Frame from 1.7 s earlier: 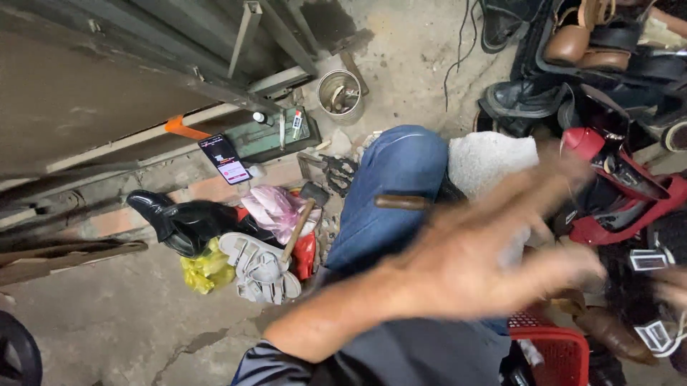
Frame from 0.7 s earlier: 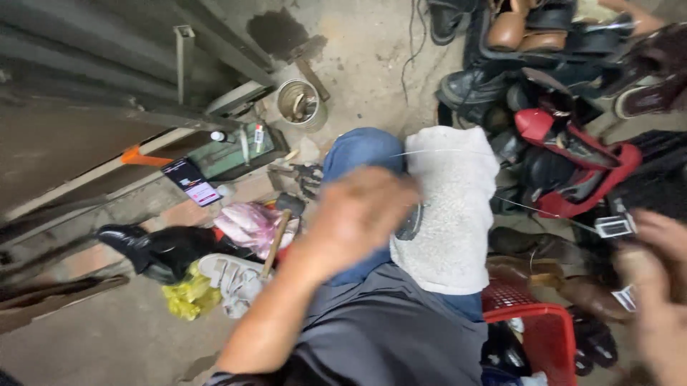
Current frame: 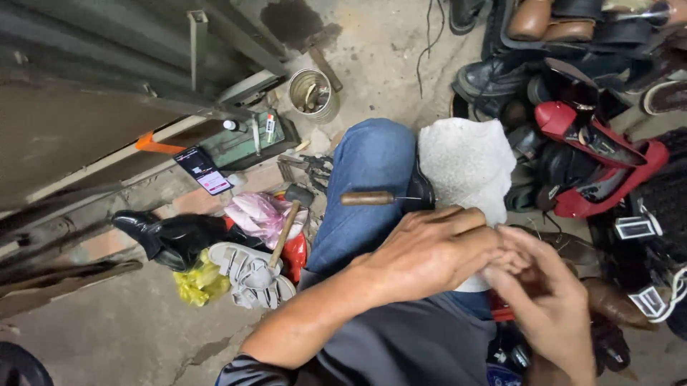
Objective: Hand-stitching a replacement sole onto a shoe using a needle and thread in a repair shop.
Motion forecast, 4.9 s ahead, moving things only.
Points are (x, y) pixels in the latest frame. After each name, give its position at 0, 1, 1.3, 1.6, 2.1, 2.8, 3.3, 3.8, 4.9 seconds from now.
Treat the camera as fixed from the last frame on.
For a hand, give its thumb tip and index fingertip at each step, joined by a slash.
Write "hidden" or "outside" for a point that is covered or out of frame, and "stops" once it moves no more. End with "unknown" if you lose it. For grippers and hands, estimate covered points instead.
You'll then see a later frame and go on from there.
wooden-handled stitching awl: (369, 197) (382, 199) (392, 199) (383, 204) (298, 190) (224, 229) (240, 237) (393, 209) (384, 215)
white thread: (505, 244) (442, 205) (442, 206) (443, 212) (377, 194) (370, 209) (394, 220) (535, 199) (412, 207)
left hand: (494, 253)/(486, 244) (402, 206)/(402, 208) (415, 202)/(412, 206) (417, 208)/(404, 210) (328, 198)/(309, 194) (233, 226)/(231, 230) (251, 243)/(239, 233) (413, 214)/(414, 195) (400, 219)/(408, 197)
right hand: (498, 271)/(510, 232) (452, 213)/(443, 199) (445, 216)/(441, 199) (455, 228)/(445, 201) (450, 230)/(468, 187) (421, 230)/(472, 177) (554, 268)/(547, 280) (625, 250)/(608, 268) (472, 235)/(483, 211)

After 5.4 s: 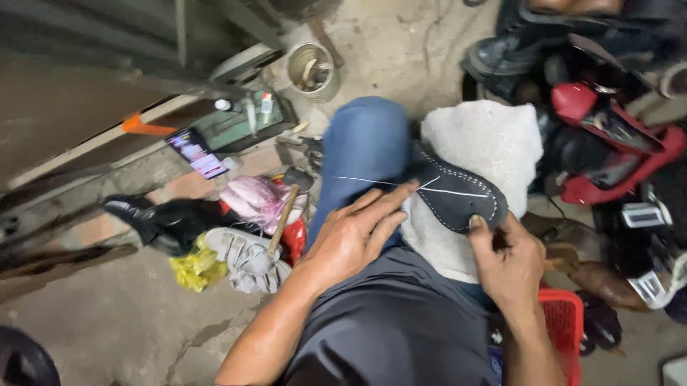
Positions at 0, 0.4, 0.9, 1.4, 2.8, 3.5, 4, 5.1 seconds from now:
black shoe sole with white stitching: (456, 193) (468, 189) (471, 184) (465, 181) (438, 183) stops
wooden-handled stitching awl: (382, 208) (458, 211) (472, 210) (435, 199) (400, 181) (338, 178) (363, 194) (368, 201)
white thread: (429, 189) (429, 189) (429, 189) (429, 189) (462, 190) (399, 174) (412, 182) (471, 186)
left hand: (406, 213)/(419, 184) (465, 222)/(485, 213) (486, 220)/(502, 216) (447, 205)/(471, 199) (426, 182)/(426, 180) (388, 194)/(352, 177) (396, 197)/(366, 197) (392, 205)/(375, 206)
right hand: (474, 223)/(480, 235) (499, 226)/(499, 232) (495, 226)/(496, 234) (469, 212)/(482, 229) (490, 209)/(479, 202) (460, 202)/(473, 163) (572, 275)/(571, 293) (500, 200)/(483, 191)

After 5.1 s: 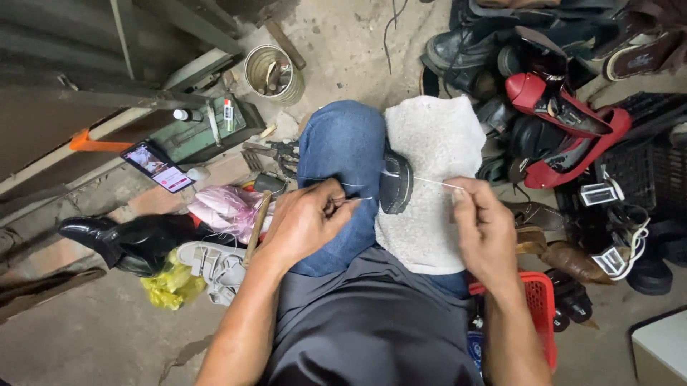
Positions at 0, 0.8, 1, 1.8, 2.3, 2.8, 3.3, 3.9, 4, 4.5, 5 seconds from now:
black shoe sole with white stitching: (395, 181) (395, 181) (402, 178) (419, 173) (423, 176) (423, 180) (435, 172) (420, 176) stops
wooden-handled stitching awl: (331, 206) (364, 188) (366, 208) (270, 215) (96, 284) (334, 201) (180, 229) (369, 201) (367, 205) (390, 210) (416, 209)
white thread: (429, 181) (427, 180) (400, 188) (366, 188) (324, 200) (403, 176) (334, 191) (403, 184) (403, 184) (464, 179) (340, 189)
left hand: (356, 207)/(339, 210) (388, 186)/(398, 174) (391, 207)/(390, 210) (295, 219)/(296, 231) (117, 263)/(119, 278) (357, 198)/(363, 172) (205, 223)/(198, 224) (391, 199)/(401, 192) (390, 201)/(401, 193) (413, 200)/(426, 188) (425, 199)/(447, 190)
right hand: (458, 193)/(441, 186) (398, 210)/(427, 172) (403, 206)/(420, 187) (438, 187)/(447, 205) (468, 186)/(465, 200) (465, 192)/(465, 206) (457, 194)/(463, 209) (490, 199)/(494, 196) (502, 193)/(519, 181) (518, 197)/(503, 226) (436, 211)/(456, 227)

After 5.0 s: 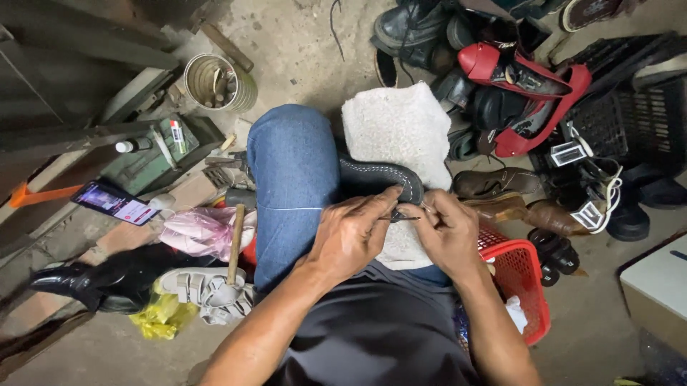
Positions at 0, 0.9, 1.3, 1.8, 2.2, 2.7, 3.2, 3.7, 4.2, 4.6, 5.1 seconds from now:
black shoe sole with white stitching: (378, 180) (386, 178) (385, 179) (384, 178) (369, 180) (356, 188) (356, 188) (356, 188) (356, 188) (356, 188) (370, 184)
wooden-handled stitching awl: (376, 217) (382, 208) (381, 209) (345, 196) (328, 184) (312, 186) (321, 183) (283, 187) (286, 208) (242, 193) (341, 225)
white thread: (295, 209) (295, 209) (295, 209) (323, 197) (346, 186) (375, 173) (376, 177) (326, 181) (328, 188) (346, 192) (372, 194)
left hand: (383, 205)/(404, 192) (390, 214)/(412, 198) (386, 216)/(410, 199) (361, 200)/(387, 190) (348, 183)/(374, 178) (328, 187)/(357, 179) (352, 185)/(348, 184) (330, 192)/(296, 194) (298, 205)/(293, 222) (243, 160)/(245, 179) (366, 223)/(368, 227)
right hand: (403, 208)/(425, 221) (418, 197)/(433, 211) (417, 197)/(431, 211) (390, 192)/(413, 208) (371, 191)/(388, 195) (379, 185)/(376, 179) (384, 180)/(376, 170) (380, 187)/(374, 162) (414, 229)/(405, 227) (374, 219)/(387, 178) (375, 205)/(388, 192)

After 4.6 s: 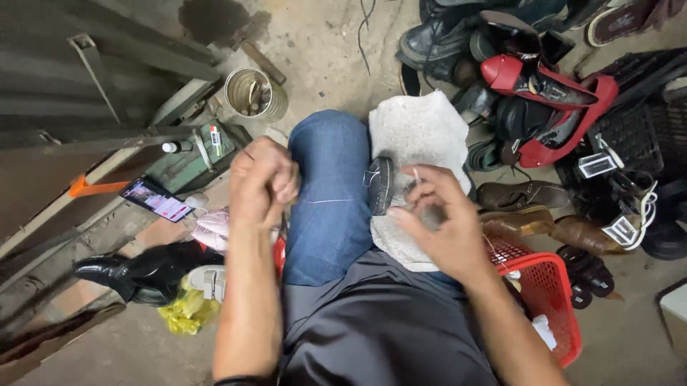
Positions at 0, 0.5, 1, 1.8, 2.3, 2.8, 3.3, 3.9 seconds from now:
black shoe sole with white stitching: (380, 184) (393, 180) (403, 176) (390, 178) (390, 181) (390, 181) (390, 181) (425, 187)
wooden-handled stitching awl: (275, 182) (365, 217) (375, 188) (113, 351) (340, 209) (351, 200) (366, 196) (371, 188)
white thread: (370, 182) (395, 183) (395, 170) (335, 206) (345, 183) (370, 169) (309, 191) (425, 175)
left hand: (278, 152)/(278, 170) (388, 216)/(390, 218) (394, 180)/(397, 176) (116, 370)/(114, 348) (364, 206)/(348, 162) (375, 187)/(381, 172) (387, 185)/(398, 174) (391, 191)/(402, 168)
right hand: (397, 211)/(410, 173) (397, 200)/(410, 187) (404, 194)/(416, 191) (399, 192)/(409, 179) (473, 182)/(483, 166) (466, 164)/(455, 200) (387, 208)/(414, 213) (459, 188)/(469, 199)

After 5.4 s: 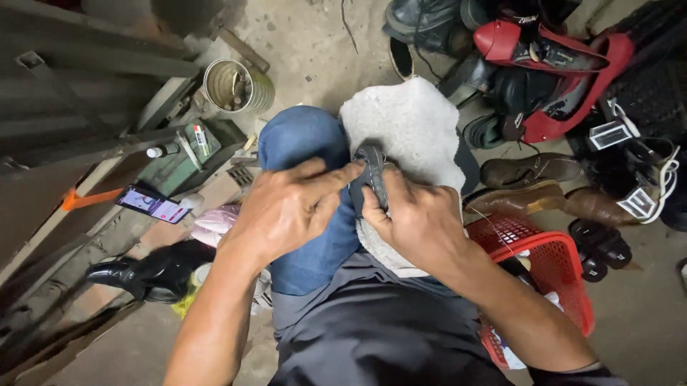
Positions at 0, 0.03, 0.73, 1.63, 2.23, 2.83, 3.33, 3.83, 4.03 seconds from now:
black shoe sole with white stitching: (368, 177) (367, 177) (355, 179) (355, 179) (355, 179) (355, 179) (366, 167) (380, 166) (372, 172)
wooden-handled stitching awl: (317, 182) (316, 180) (296, 179) (313, 173) (256, 173) (280, 188) (334, 208) (349, 170) (292, 241)
white thread: (402, 180) (402, 180) (402, 180) (371, 166) (303, 158) (320, 160) (357, 167) (361, 152) (331, 190)
left hand: (336, 187)/(361, 177) (337, 184)/(362, 176) (316, 181)/(340, 167) (335, 166)/(340, 171) (309, 177)/(269, 193) (310, 178)/(295, 190) (359, 193)/(351, 208) (364, 166)/(364, 163) (320, 242)/(319, 246)
right hand: (369, 191)/(387, 176) (368, 191)/(386, 176) (375, 177)/(377, 153) (377, 170)/(367, 153) (363, 173)/(353, 126) (404, 214)/(396, 202) (378, 188)/(379, 155) (387, 176)/(392, 155) (388, 177)/(393, 156)

